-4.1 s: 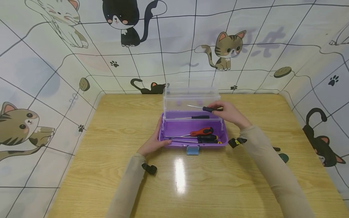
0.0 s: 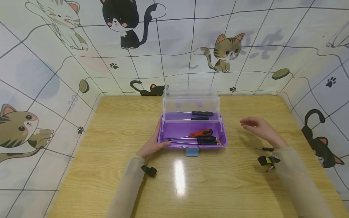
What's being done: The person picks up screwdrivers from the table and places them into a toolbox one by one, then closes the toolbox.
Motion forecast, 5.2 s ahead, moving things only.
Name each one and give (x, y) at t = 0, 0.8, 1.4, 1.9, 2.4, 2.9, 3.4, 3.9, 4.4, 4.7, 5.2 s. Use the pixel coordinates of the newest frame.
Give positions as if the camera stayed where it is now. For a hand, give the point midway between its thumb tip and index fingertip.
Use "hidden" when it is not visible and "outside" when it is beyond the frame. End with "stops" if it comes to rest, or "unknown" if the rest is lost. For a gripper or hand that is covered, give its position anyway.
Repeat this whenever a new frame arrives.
stubby green screwdriver: (272, 165) (272, 165) (272, 165) (272, 165) (277, 162) (270, 158) (265, 154) (256, 146) (246, 138) (240, 132) (235, 126)
right hand: (244, 124) (260, 128) (272, 139) (281, 150) (279, 158) (273, 156) (270, 155) (260, 147) (250, 139) (246, 132) (242, 127)

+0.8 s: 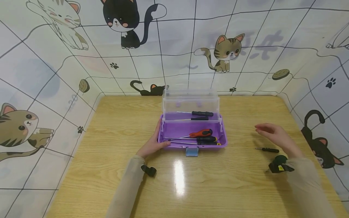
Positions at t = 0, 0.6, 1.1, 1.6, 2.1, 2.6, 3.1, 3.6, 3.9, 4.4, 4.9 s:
stubby green screwdriver: (277, 162) (277, 162) (277, 162) (277, 163) (270, 158) (264, 155) (256, 146) (245, 138) (240, 132) (235, 126) (238, 118)
right hand: (260, 129) (272, 139) (280, 150) (278, 159) (273, 156) (269, 156) (260, 148) (250, 139) (246, 133) (242, 127) (245, 119)

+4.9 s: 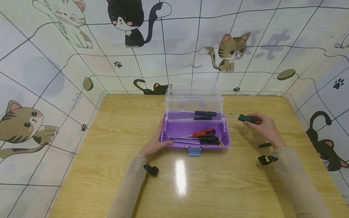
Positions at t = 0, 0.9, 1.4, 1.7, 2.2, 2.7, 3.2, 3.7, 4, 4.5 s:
stubby green screwdriver: (243, 118) (243, 110) (237, 106) (230, 103) (222, 100) (218, 96) (213, 94) (206, 94) (205, 93) (201, 94)
right hand: (249, 120) (249, 111) (242, 107) (235, 104) (227, 101) (223, 96) (217, 94) (211, 93) (209, 93) (205, 94)

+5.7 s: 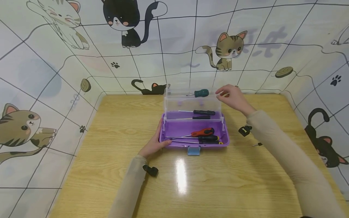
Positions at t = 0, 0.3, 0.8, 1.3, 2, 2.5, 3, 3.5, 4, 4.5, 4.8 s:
tiny black screwdriver: (260, 144) (260, 144) (260, 144) (260, 144) (260, 144) (260, 144) (263, 143) (261, 141) (257, 138) (254, 135) (254, 133)
right hand: (219, 95) (225, 97) (233, 102) (241, 113) (258, 128) (263, 138) (264, 140) (264, 141) (261, 140) (258, 136) (257, 135)

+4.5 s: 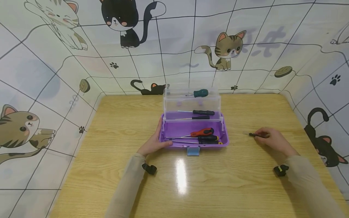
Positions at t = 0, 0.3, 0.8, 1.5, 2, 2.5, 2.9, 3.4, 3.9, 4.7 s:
tiny black screwdriver: (254, 135) (253, 133) (250, 131) (247, 127) (243, 122) (241, 119) (239, 117) (234, 111) (226, 102) (221, 92)
right hand: (257, 136) (257, 135) (255, 132) (251, 128) (248, 123) (245, 120) (243, 119) (239, 112) (230, 104) (225, 93)

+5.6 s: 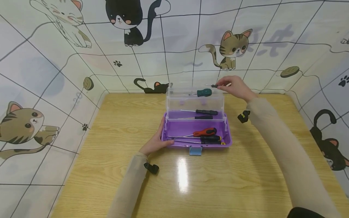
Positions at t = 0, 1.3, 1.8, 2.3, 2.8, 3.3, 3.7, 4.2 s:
tiny black screwdriver: (215, 86) (203, 86) stops
right hand: (220, 86) (211, 82) (219, 81) (224, 83) (223, 79) stops

